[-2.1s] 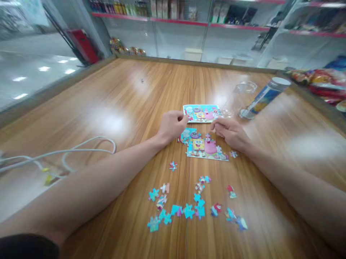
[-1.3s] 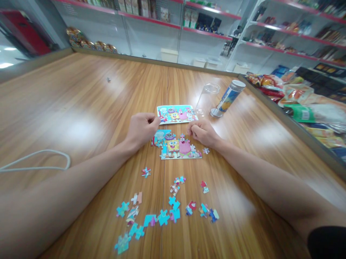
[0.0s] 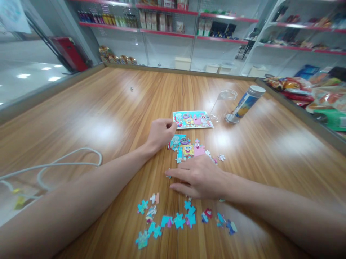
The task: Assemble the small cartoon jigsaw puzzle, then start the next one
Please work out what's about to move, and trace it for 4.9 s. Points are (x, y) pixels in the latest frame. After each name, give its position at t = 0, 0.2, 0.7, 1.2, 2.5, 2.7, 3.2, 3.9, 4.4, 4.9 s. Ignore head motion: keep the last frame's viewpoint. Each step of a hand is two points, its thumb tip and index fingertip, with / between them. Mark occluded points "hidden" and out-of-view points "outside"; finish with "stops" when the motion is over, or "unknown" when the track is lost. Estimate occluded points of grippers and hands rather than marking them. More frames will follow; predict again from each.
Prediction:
small red and turquoise puzzle piece: (169, 176) (170, 174) (173, 175) (173, 174) (173, 164) (171, 161) (173, 157) (174, 156) (174, 152) (174, 151)
left hand: (175, 124)/(166, 132) (175, 124)/(166, 132) (175, 124)/(166, 132) (175, 124)/(166, 132) (172, 166)/(172, 162) (171, 162)/(170, 158) (171, 157)/(171, 156) (172, 157)/(171, 154) (173, 155)/(174, 150) (166, 154)/(179, 146)
right hand: (173, 185)/(171, 176) (173, 184)/(172, 173) (180, 174)/(172, 173) (183, 167)/(176, 167) (192, 154)/(186, 151) (192, 154)/(186, 151) (192, 154)/(184, 149) stops

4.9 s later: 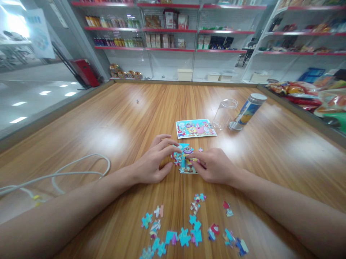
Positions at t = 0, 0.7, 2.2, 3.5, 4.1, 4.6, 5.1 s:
turquoise multicolored puzzle piece: (200, 197) (200, 197) (200, 197) (200, 197) (200, 197) (199, 193) (198, 188)
left hand: (170, 163)/(183, 156) (168, 164)/(177, 166) (189, 167)/(177, 168) (194, 173)/(187, 176) (169, 136)/(168, 152) (174, 137)/(172, 150) (175, 138)/(173, 151)
right hand: (196, 163)/(187, 158) (195, 163)/(187, 157) (187, 165)/(189, 170) (194, 169)/(190, 177) (199, 192)/(189, 186) (197, 200)/(194, 198) (198, 207)/(195, 205)

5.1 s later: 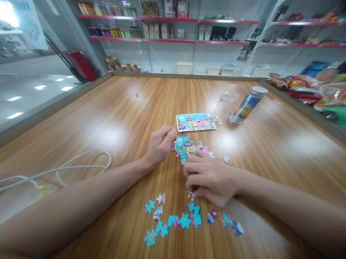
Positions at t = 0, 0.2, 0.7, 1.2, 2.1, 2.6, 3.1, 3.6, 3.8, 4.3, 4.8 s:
white and pink patterned puzzle piece: (191, 195) (191, 196) (179, 178) stops
red and dark blue puzzle piece: (212, 216) (212, 216) (212, 216) (212, 216) (193, 179) (192, 179) (190, 159) (175, 141) (172, 129) (177, 137) (182, 145)
left hand: (175, 130)/(174, 143) (175, 130)/(174, 143) (175, 130)/(174, 143) (178, 133)/(176, 146) (176, 130)/(174, 143) (179, 133)/(175, 144) (179, 137)/(180, 143) (185, 139)/(190, 137) (170, 129)/(178, 125) (185, 142)/(186, 142) (177, 140)/(183, 143)
right hand: (197, 195)/(195, 193) (198, 194)/(195, 192) (192, 166)/(192, 167) (205, 174)/(210, 174) (199, 180)/(203, 179) (195, 179)/(198, 176) (195, 158)/(191, 162) (192, 151)/(189, 144) (190, 160)/(185, 155) (200, 151)/(192, 148) (200, 152)/(185, 147)

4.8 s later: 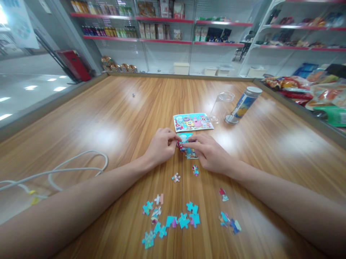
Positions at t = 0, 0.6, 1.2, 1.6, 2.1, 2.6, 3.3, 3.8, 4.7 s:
red and pale green puzzle piece: (223, 194) (223, 194) (223, 194) (223, 194) (223, 194) (223, 194) (201, 190) (196, 184) (188, 155)
left hand: (175, 140)/(181, 142) (169, 144)/(181, 143) (174, 141)/(180, 143) (180, 144)/(182, 143) (176, 142)/(181, 143) (179, 144)/(181, 145) (177, 144)/(181, 145) stops
right hand: (197, 151)/(183, 146) (196, 156)/(179, 153) (197, 156)/(177, 153) (197, 156)/(176, 154) (198, 156)/(180, 147) (199, 158)/(181, 150) (204, 199)/(214, 192) (198, 189)/(199, 181) (188, 158)/(192, 153)

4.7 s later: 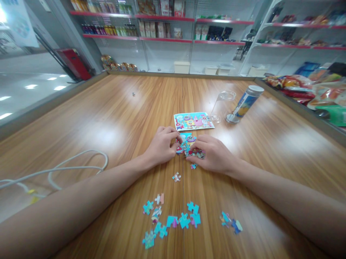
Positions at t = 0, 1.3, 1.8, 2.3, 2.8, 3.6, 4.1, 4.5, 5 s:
red and pale green puzzle piece: (189, 154) (183, 159) (182, 161) (181, 164) (186, 167) (180, 166) (182, 166) (188, 154) (187, 154)
right hand: (189, 158)/(193, 152) (186, 163)/(183, 159) (185, 164)/(183, 162) (188, 161)/(183, 162) (192, 165)/(188, 165) (184, 166)/(180, 163) (184, 167)/(185, 164) (188, 154)/(190, 151) (192, 155)/(190, 152)

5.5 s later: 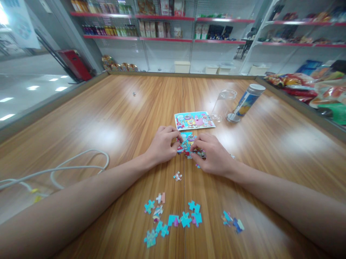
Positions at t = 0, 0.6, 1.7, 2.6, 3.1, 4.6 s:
right hand: (193, 154)/(193, 153) (195, 154)/(194, 152) (191, 153)/(194, 152) (188, 158)/(185, 152) (187, 159)/(185, 151) (187, 165)/(181, 159)

